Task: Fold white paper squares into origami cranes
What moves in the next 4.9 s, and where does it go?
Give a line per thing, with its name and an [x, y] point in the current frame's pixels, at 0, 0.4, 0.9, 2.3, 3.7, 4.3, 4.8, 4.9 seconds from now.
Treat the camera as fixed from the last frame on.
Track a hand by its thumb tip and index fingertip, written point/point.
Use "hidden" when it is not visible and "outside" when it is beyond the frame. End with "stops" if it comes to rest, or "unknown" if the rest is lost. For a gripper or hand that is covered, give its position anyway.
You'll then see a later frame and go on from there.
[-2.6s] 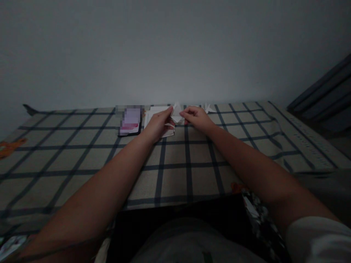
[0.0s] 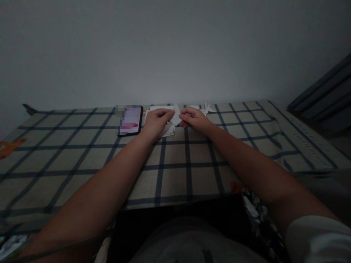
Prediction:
left hand: [175, 112]/[175, 115] [174, 109]/[175, 112] [174, 113]/[175, 111] [177, 116]/[176, 109] [179, 118]/[179, 117] [172, 115]/[171, 109] stops
right hand: [177, 116]/[180, 118] [180, 113]/[181, 113] [178, 119]/[178, 115] [180, 115]/[180, 108] [176, 118]/[175, 110] [174, 123]/[173, 119] stops

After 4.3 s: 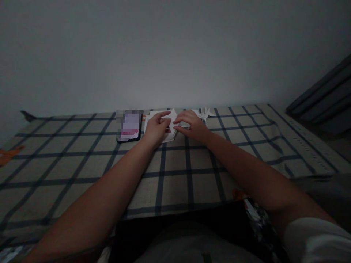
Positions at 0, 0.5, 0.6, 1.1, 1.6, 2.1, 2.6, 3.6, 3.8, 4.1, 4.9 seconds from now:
left hand: [172, 120]/[171, 114] [170, 121]/[171, 114] [170, 120]/[171, 114] [177, 118]/[175, 114] [178, 121]/[174, 112] [177, 118]/[176, 121] [179, 121]/[176, 123] [176, 120]/[172, 121] [176, 121]/[171, 123] [177, 122]/[174, 124] [180, 126]/[179, 126]
right hand: [174, 128]/[173, 124] [174, 128]/[174, 123] [175, 128]/[175, 123] [180, 118]/[180, 117] [179, 118]/[180, 119] [178, 119]/[180, 123] [177, 119]/[183, 123] [177, 127]/[175, 123] [177, 128]/[176, 125] [178, 129]/[177, 127] [180, 123]/[179, 124]

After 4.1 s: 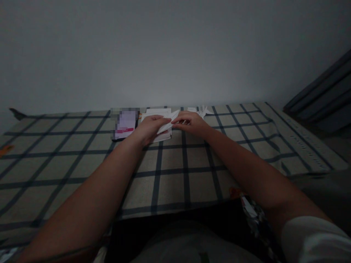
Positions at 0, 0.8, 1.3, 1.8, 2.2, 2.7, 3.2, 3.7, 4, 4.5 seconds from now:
partly folded white origami paper: [168, 122] [172, 120] [172, 120] [172, 117] [173, 117] [175, 116] stops
left hand: [173, 119]/[169, 122] [175, 124]/[175, 124] [176, 124]/[175, 123] [174, 121]/[175, 119] [176, 124]/[176, 119] [175, 121]/[174, 123] [178, 122]/[177, 126] stops
right hand: [173, 127]/[172, 125] [175, 121]/[175, 122] [175, 122]/[176, 121] [175, 118]/[177, 116] [174, 118]/[177, 120] [175, 115]/[178, 120] [177, 114]/[180, 119] stops

